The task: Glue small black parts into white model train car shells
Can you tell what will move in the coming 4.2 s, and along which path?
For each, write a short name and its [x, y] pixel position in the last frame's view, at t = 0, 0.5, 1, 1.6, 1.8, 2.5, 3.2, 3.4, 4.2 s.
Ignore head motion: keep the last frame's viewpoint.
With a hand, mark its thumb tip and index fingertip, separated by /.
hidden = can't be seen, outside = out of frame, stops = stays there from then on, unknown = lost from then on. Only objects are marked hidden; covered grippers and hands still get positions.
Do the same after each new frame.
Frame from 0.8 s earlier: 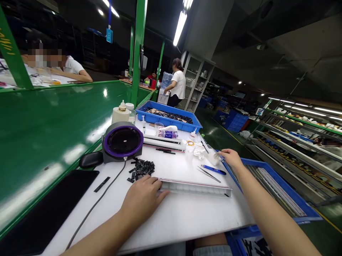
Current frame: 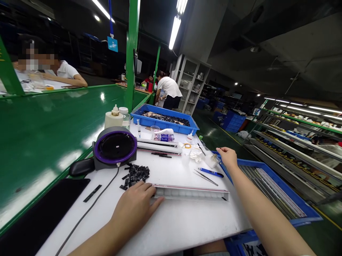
thin metal applicator rod: [215, 151] [227, 144] [182, 183] [164, 193] [164, 193] [169, 189] [218, 151] [217, 153] hidden
right hand: [217, 149]/[218, 153] [236, 138]/[237, 144] [188, 173]/[192, 182] [170, 187]/[170, 192] [169, 187]/[169, 192] [177, 183]/[175, 187] [220, 146]/[221, 150] [219, 156]/[220, 154] [222, 200]/[222, 185]

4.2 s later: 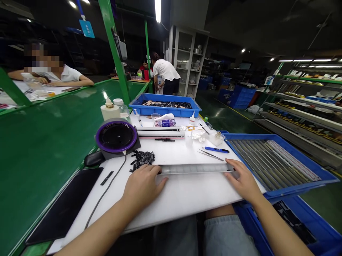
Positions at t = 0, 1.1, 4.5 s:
white train car shell with red stripe: [191, 169] [194, 170] [179, 169]
left hand: [164, 177]/[159, 174] [165, 177]/[157, 173] [202, 221]/[212, 207]
right hand: [226, 173]/[225, 160] [227, 176]/[227, 164] [209, 175]/[206, 176]

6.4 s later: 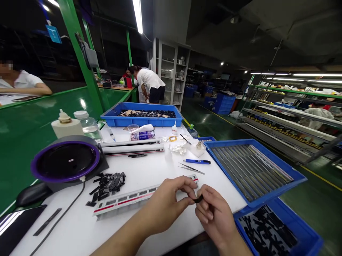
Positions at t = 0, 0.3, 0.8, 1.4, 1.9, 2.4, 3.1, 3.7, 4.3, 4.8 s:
white train car shell with red stripe: [147, 195] [147, 195] [147, 195] [147, 195] [146, 192] [146, 194] [142, 198] [137, 200] stops
short black plastic strip: [196, 200] [192, 197] [190, 206] [183, 194] [180, 187] [179, 185] [183, 184] [186, 176] [188, 192] [148, 156]
small black plastic part: hidden hidden hidden [206, 183] [193, 183] [192, 184] hidden hidden hidden hidden
left hand: [192, 200]/[197, 192] [190, 196]/[192, 184] [196, 211]/[197, 195] [180, 195]/[190, 194] [179, 187]/[186, 187] [181, 187]/[185, 184] [182, 189]/[187, 183] [183, 175]/[181, 174] [188, 193]/[185, 177] [144, 159]/[148, 158]
right hand: [203, 190]/[202, 199] [199, 204]/[196, 202] [201, 208]/[200, 212] [209, 185]/[208, 187] [198, 187]/[193, 186] [197, 190]/[193, 188] [199, 197]/[195, 193] [189, 182]/[189, 180] [193, 187]/[192, 191] [214, 195]/[210, 194]

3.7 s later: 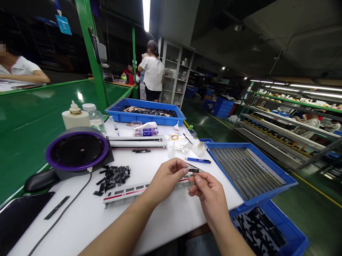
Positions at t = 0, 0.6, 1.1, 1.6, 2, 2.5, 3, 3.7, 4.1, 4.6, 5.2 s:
white glue squeeze bottle: [171, 151] [171, 151] [171, 151] [171, 151] [171, 151] [171, 151] [171, 151] [171, 151] [171, 152] [152, 153] [145, 179]
white train car shell with red stripe: [149, 188] [149, 188] [149, 188] [161, 185] [161, 187] [162, 188] [162, 186] [162, 186] [158, 188] [160, 185] [163, 183]
short black plastic strip: [192, 171] [195, 184] [156, 151] hidden hidden hidden hidden hidden hidden hidden hidden
small black plastic part: hidden hidden [211, 187] [211, 189] [157, 211] hidden hidden hidden hidden hidden hidden
left hand: [190, 169]/[187, 169] [196, 185]/[192, 171] [154, 153]/[157, 153] [120, 184]/[128, 174] [116, 208]/[126, 182] [109, 209]/[119, 180] [109, 207]/[118, 201] [112, 202]/[118, 196] [120, 205]/[116, 200] [123, 202]/[118, 200] [125, 201]/[122, 195]
right hand: [196, 175]/[194, 175] [201, 179]/[199, 183] [216, 190]/[212, 190] [215, 192]/[211, 192] [166, 212]/[158, 212] [117, 213]/[113, 208] [165, 200]/[160, 185] [170, 196]/[165, 183] [172, 157]/[174, 150] [150, 150]/[147, 143] [129, 181]/[130, 188]

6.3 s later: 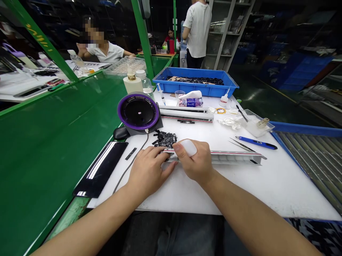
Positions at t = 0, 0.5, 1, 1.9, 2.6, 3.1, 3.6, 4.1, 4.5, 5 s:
white glue squeeze bottle: [187, 149] [187, 148] [188, 147] [257, 112] [221, 124] stops
white train car shell with red stripe: [211, 156] [211, 156] [211, 156] [204, 156] [204, 155] [205, 155] [205, 155] [206, 157] [209, 157] [209, 157]
thin metal applicator rod: hidden hidden hidden hidden hidden [264, 116] [303, 98] [204, 144] [171, 163] [169, 164]
right hand: [176, 145]/[178, 155] [176, 144]/[178, 154] [177, 143]/[186, 157] [257, 106]/[248, 106] [226, 129]/[225, 122] [269, 111]/[270, 115] [329, 83]/[324, 97] [221, 131]/[221, 140] [176, 158]/[176, 162] [172, 160]/[170, 162]

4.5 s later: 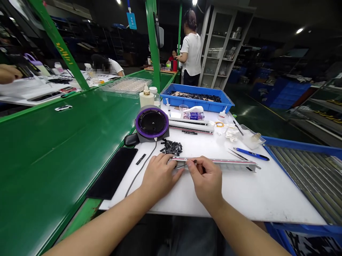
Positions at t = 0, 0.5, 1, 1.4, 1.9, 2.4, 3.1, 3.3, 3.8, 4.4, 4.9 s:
white glue squeeze bottle: [220, 139] [220, 139] [220, 139] [220, 139] [220, 139] [220, 139] [220, 139] [220, 139] [236, 135] [260, 140] [246, 147]
white train car shell with red stripe: [213, 164] [213, 164] [213, 163] [209, 162] [209, 161] [212, 162] [211, 162] [194, 162] [183, 161] stops
thin metal applicator rod: [183, 166] [182, 167] [181, 165] [273, 130] [265, 132] hidden hidden hidden hidden hidden hidden
left hand: [181, 168]/[176, 165] [180, 167]/[177, 164] [180, 167]/[177, 163] [181, 167]/[175, 163] [181, 168]/[176, 161] [182, 168]/[177, 164] [246, 167]/[247, 165] [231, 163]/[233, 162] [219, 158]/[220, 160] stops
right hand: [189, 161]/[188, 165] [185, 163]/[182, 165] [186, 163]/[183, 165] [281, 123]/[279, 127] [265, 134]/[265, 133] [253, 170]/[250, 158] [264, 174]/[259, 154] [253, 153]/[250, 140] [241, 133]/[234, 125] [267, 131]/[253, 141] [247, 139]/[239, 147]

